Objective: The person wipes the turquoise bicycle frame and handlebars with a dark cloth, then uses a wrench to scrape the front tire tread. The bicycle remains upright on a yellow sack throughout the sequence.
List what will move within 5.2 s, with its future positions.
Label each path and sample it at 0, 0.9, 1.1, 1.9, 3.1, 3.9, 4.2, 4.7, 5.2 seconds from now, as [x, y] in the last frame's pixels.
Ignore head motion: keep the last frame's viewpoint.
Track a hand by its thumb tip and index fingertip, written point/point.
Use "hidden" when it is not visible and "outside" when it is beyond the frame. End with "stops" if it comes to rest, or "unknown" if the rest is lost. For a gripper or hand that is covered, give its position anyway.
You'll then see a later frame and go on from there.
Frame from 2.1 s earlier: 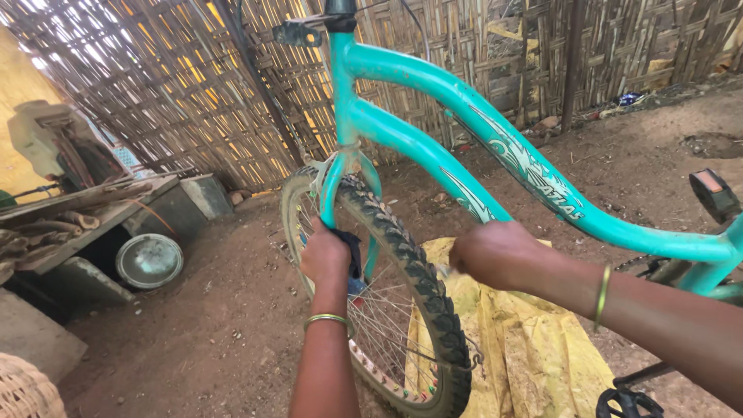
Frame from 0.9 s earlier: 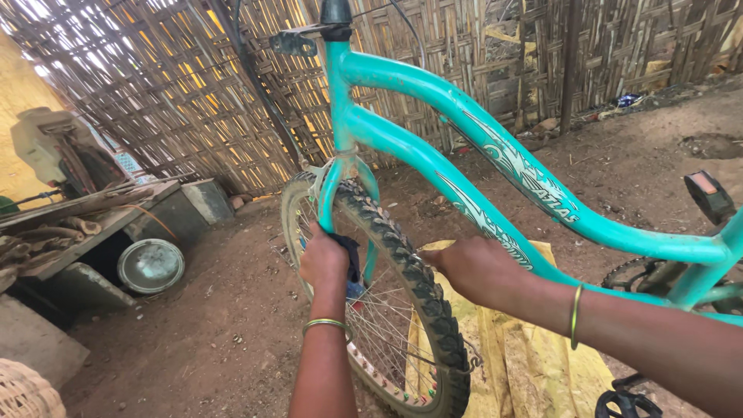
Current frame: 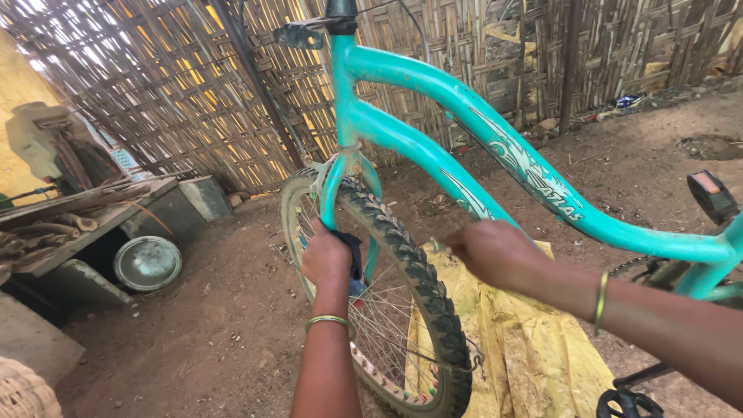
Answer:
silver metal wrench: [443, 245] [445, 135] [407, 223] [421, 125] [387, 181] [383, 209] [399, 207] [377, 195] [389, 212]
right hand: [452, 255]/[438, 248] [466, 176]/[455, 147] [422, 223]/[412, 209] [418, 163]/[414, 152] [399, 202]/[386, 179] [408, 219]/[393, 202] [421, 213]/[408, 211] [399, 205]/[377, 190] [409, 222]/[388, 213]

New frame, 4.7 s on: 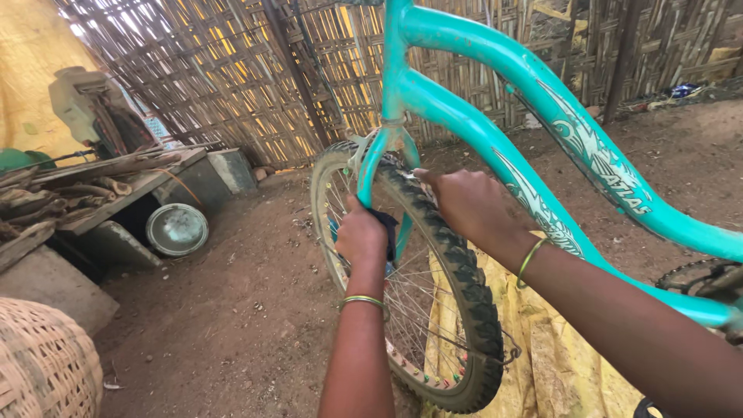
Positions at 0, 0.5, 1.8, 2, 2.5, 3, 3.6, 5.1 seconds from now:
silver metal wrench: [417, 178] [429, 196] [438, 184] [417, 178] [412, 180] [404, 172] [449, 184] [431, 182]
right hand: [440, 189]/[417, 172] [450, 208]/[427, 197] [456, 191]/[441, 182] [438, 186]/[419, 173] [416, 191]/[407, 169] [422, 180]/[408, 168] [464, 192]/[447, 183] [440, 188]/[432, 180]

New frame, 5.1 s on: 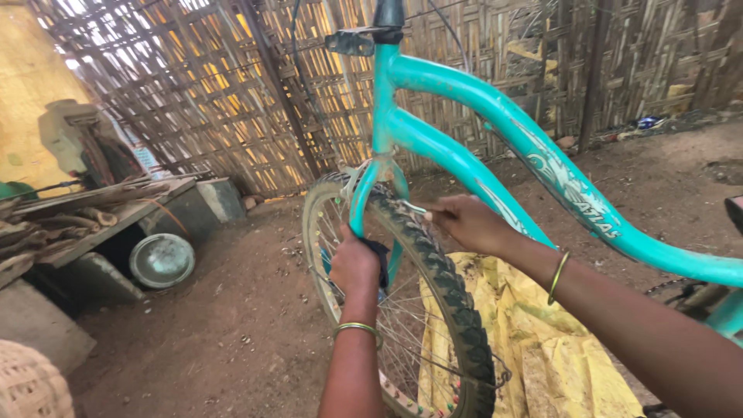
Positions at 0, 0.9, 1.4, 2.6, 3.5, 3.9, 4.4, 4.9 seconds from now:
silver metal wrench: [420, 211] [404, 206] [422, 223] [409, 206] [413, 215] [413, 201] [413, 199] [418, 204]
right hand: [429, 217]/[421, 210] [419, 213]/[420, 212] [438, 224]/[428, 223] [436, 213]/[405, 202] [427, 214]/[419, 214] [427, 208]/[413, 197] [425, 205]/[413, 194] [423, 209]/[412, 186]

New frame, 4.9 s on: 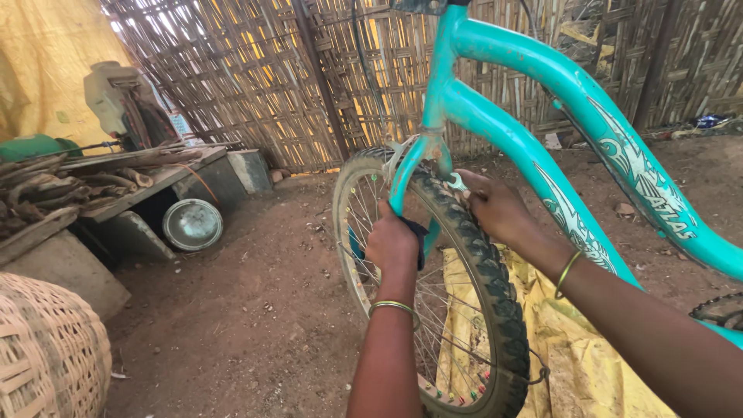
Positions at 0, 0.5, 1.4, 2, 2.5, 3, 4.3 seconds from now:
silver metal wrench: [463, 189] [459, 188] [457, 187] [488, 164] [493, 250] [522, 266] [723, 288]
dark cloth: [417, 239] [415, 242] [413, 244] [412, 245] [440, 229] [419, 289] [510, 370]
left hand: [394, 219]/[385, 206] [396, 222]/[379, 204] [405, 226]/[380, 213] [403, 226]/[380, 209] [419, 224]/[406, 181] [400, 268]/[418, 213] [500, 374]/[487, 344]
right hand: [468, 194]/[458, 170] [462, 193]/[450, 176] [456, 189]/[451, 167] [490, 176]/[478, 155] [523, 242]/[502, 216] [550, 270]/[532, 257] [720, 337]/[692, 303]

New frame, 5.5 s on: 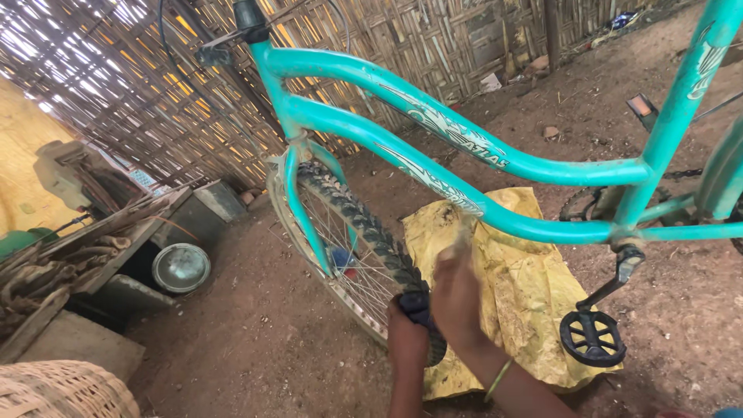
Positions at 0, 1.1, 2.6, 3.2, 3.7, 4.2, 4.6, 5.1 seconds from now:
silver metal wrench: [462, 236] [405, 273] [424, 257] [406, 243] [406, 248] [414, 270] [451, 230] [425, 216]
right hand: [436, 259]/[444, 228] [424, 282]/[418, 273] [429, 266]/[425, 249] [412, 255]/[410, 238] [410, 259]/[408, 248] [425, 290]/[420, 271] [459, 267]/[456, 232] [447, 263]/[441, 229]

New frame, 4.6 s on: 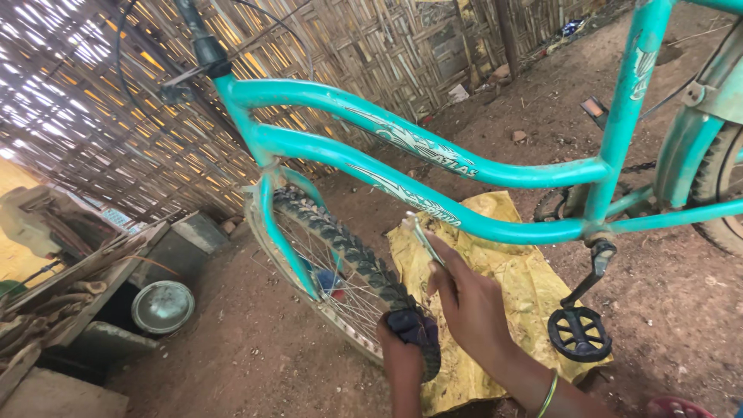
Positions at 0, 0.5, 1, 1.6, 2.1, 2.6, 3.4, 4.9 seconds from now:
silver metal wrench: [426, 243] [400, 232] [411, 237] [407, 252] [393, 241] [390, 261] [384, 272] [389, 274]
right hand: [438, 278]/[431, 244] [426, 275]/[416, 243] [423, 278]/[419, 250] [414, 274]/[408, 250] [407, 262]/[402, 241] [411, 269]/[400, 250] [399, 294]/[390, 271] [408, 291]/[393, 267]

